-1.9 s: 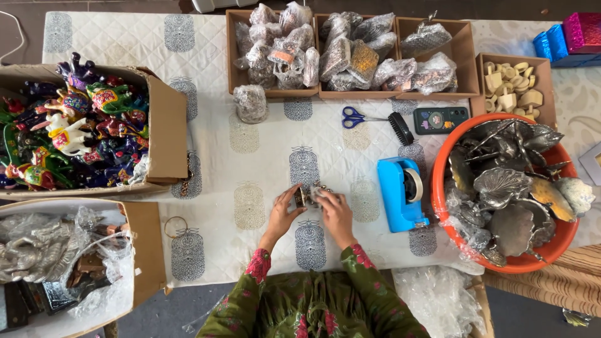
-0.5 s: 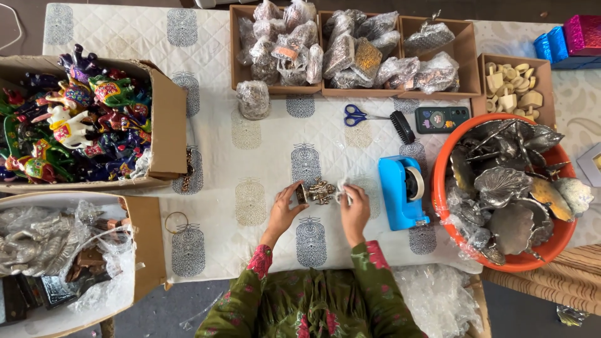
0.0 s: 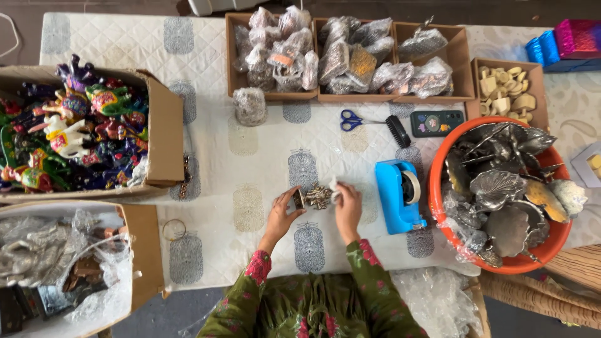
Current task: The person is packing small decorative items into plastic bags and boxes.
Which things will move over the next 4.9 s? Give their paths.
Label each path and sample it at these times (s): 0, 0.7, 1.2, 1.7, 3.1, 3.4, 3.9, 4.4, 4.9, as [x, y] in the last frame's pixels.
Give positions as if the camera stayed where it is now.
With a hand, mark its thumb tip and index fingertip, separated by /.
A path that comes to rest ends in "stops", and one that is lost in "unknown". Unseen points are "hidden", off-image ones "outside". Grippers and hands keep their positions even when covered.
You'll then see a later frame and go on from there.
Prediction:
small brass figurine: [315, 198] [317, 203] [300, 200] [305, 203] [308, 205] [310, 199] stops
small white wiping cloth: [335, 189] [316, 192] [305, 192] [310, 195] [335, 218] [335, 218] [334, 217] [310, 199] [309, 199]
left hand: [304, 212]/[298, 185] [316, 204]/[312, 191] [300, 205]/[292, 195] [303, 198]/[292, 208] [302, 213]/[296, 208] [307, 212]/[309, 200] [306, 219]/[288, 196] [299, 220]/[290, 194] [301, 213]/[292, 191]
right hand: [338, 197]/[335, 185] [326, 207]/[326, 196] [315, 206]/[309, 193] [319, 207]/[314, 194] [340, 224]/[336, 217] [340, 224]/[337, 218] [339, 221]/[337, 215] [321, 211]/[313, 200] [319, 212]/[315, 202]

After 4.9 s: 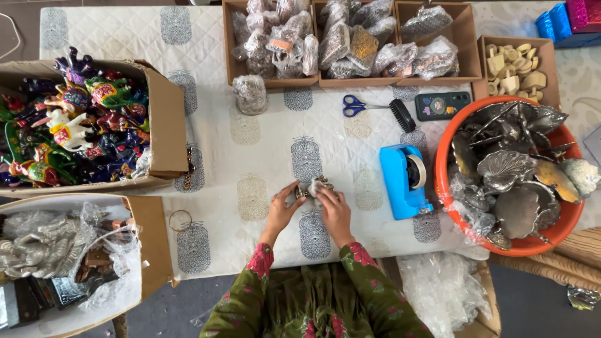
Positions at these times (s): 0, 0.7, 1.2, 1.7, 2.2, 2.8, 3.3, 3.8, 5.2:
small brass figurine: [313, 188] [310, 191] [309, 188] [314, 189] [316, 190] [315, 192] [311, 181] [299, 184] [302, 186]
small white wiping cloth: [315, 188] [312, 179] [304, 183] [333, 184] [338, 188] [340, 204] [341, 206] [330, 180] [305, 178]
left hand: [306, 201]/[297, 179] [304, 199]/[296, 182] [304, 199]/[297, 181] [304, 198]/[297, 181] [304, 199]/[296, 181] [308, 198]/[299, 183] [297, 201]/[313, 189] [299, 197]/[283, 177] [300, 193]/[290, 173]
right hand: [324, 200]/[320, 190] [326, 191]/[317, 183] [315, 195]/[307, 187] [336, 196]/[333, 188] [343, 197]/[341, 191] [345, 216]/[341, 208] [346, 216]/[345, 208] [330, 189]/[332, 180] [317, 186]/[306, 179]

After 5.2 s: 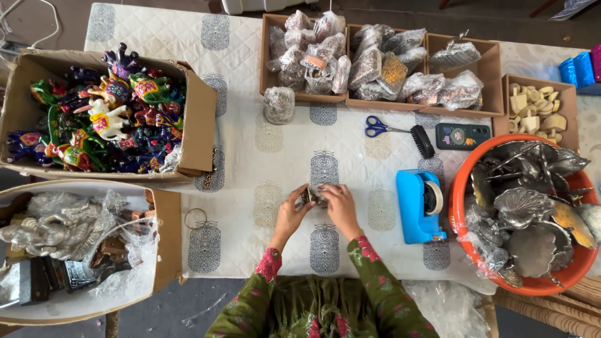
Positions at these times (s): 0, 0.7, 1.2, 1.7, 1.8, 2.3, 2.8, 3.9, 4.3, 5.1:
small brass figurine: [316, 196] [322, 195] [323, 197] [321, 194] [322, 195] [322, 193] [324, 192] [310, 185] [315, 185] [313, 180]
small white wiping cloth: [320, 189] [352, 183] [344, 177] [340, 188] [344, 187] [346, 198] [347, 197] [323, 180] [339, 189] [341, 200]
left hand: [314, 203]/[306, 182] [313, 201]/[306, 181] [314, 201]/[308, 182] [312, 199]/[306, 180] [312, 199]/[305, 180] [312, 198]/[305, 180] [322, 204]/[310, 184] [312, 203]/[299, 185] [311, 202]/[300, 184] [298, 178]/[288, 174]
right hand: [331, 197]/[321, 190] [354, 190]/[346, 184] [350, 184]/[343, 180] [344, 199]/[342, 191] [344, 196]/[344, 187] [344, 205]/[347, 201] [346, 199]/[351, 194] [331, 192]/[328, 186] [343, 198]/[342, 192] [345, 205]/[345, 200]

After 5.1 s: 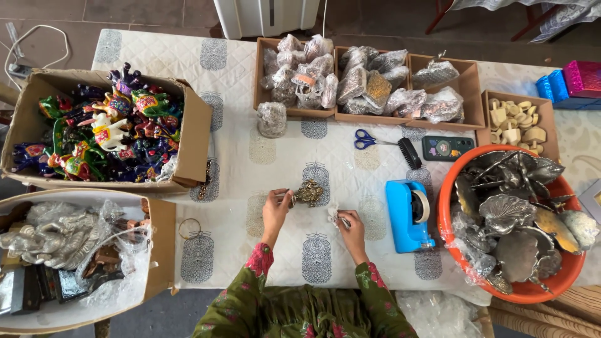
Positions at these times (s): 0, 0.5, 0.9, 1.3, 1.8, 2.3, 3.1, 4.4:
small brass figurine: [306, 194] [306, 193] [306, 190] [310, 210] [311, 206] stops
small white wiping cloth: [333, 214] [332, 214] [332, 215] [335, 211] [311, 213] [312, 211] [335, 200] [382, 193]
left hand: [291, 192]/[282, 189] [292, 191]/[277, 185] [293, 195]/[281, 181] [302, 221]/[289, 200] [305, 221]/[298, 196] [305, 220]/[297, 195] [304, 219]/[297, 194] [242, 196]/[248, 183]
right hand: [337, 220]/[338, 215] [337, 220]/[337, 215] [336, 220]/[336, 215] [339, 220]/[339, 213] [318, 223]/[317, 216] [319, 223]/[316, 215] [333, 209]/[337, 202] [375, 197]/[370, 193]

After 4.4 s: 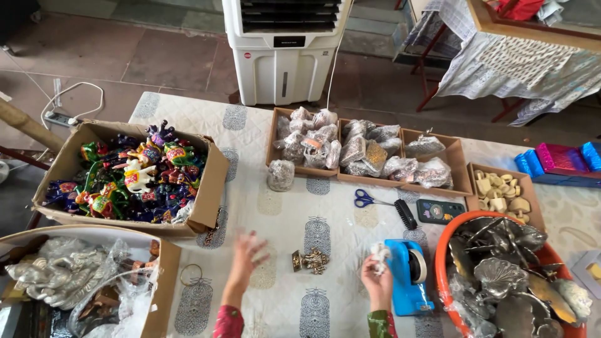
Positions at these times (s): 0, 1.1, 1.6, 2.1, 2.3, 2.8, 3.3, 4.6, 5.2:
small white wiping cloth: [379, 253] [332, 252] [325, 249] [314, 250] [321, 250] [308, 258] [311, 257] stops
left hand: [245, 246]/[250, 234] [304, 267]/[298, 246] [304, 268]/[299, 247] [303, 268]/[298, 247] [303, 269]/[298, 247] [303, 271]/[297, 249] [307, 274]/[295, 253] [314, 276]/[297, 262] [314, 276]/[296, 263]
right hand: [372, 257]/[367, 253] [336, 256]/[329, 249] [333, 257]/[326, 250] [324, 257]/[317, 252] [328, 259]/[322, 255] [319, 275]/[312, 262] [321, 273]/[315, 259] [324, 274]/[317, 265] [324, 275]/[319, 266]

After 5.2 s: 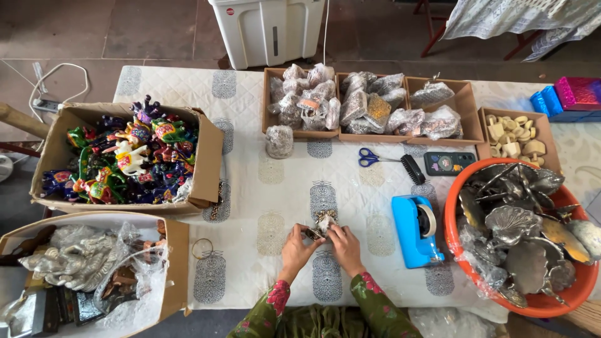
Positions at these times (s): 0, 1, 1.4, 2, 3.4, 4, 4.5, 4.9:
small white wiping cloth: [324, 223] [328, 217] [343, 207] [323, 204] [348, 219] [337, 209] [339, 214] [335, 216]
left hand: [324, 241]/[305, 230] [323, 241]/[304, 229] [323, 243]/[304, 232] [323, 243]/[304, 231] [318, 235]/[304, 216] stops
right hand: [335, 239]/[329, 231] [334, 232]/[332, 221] [343, 217]/[339, 209] [332, 210]/[325, 207] [348, 225]/[350, 221] [341, 216]/[337, 207] [338, 217]/[337, 209] [336, 224]/[333, 216]

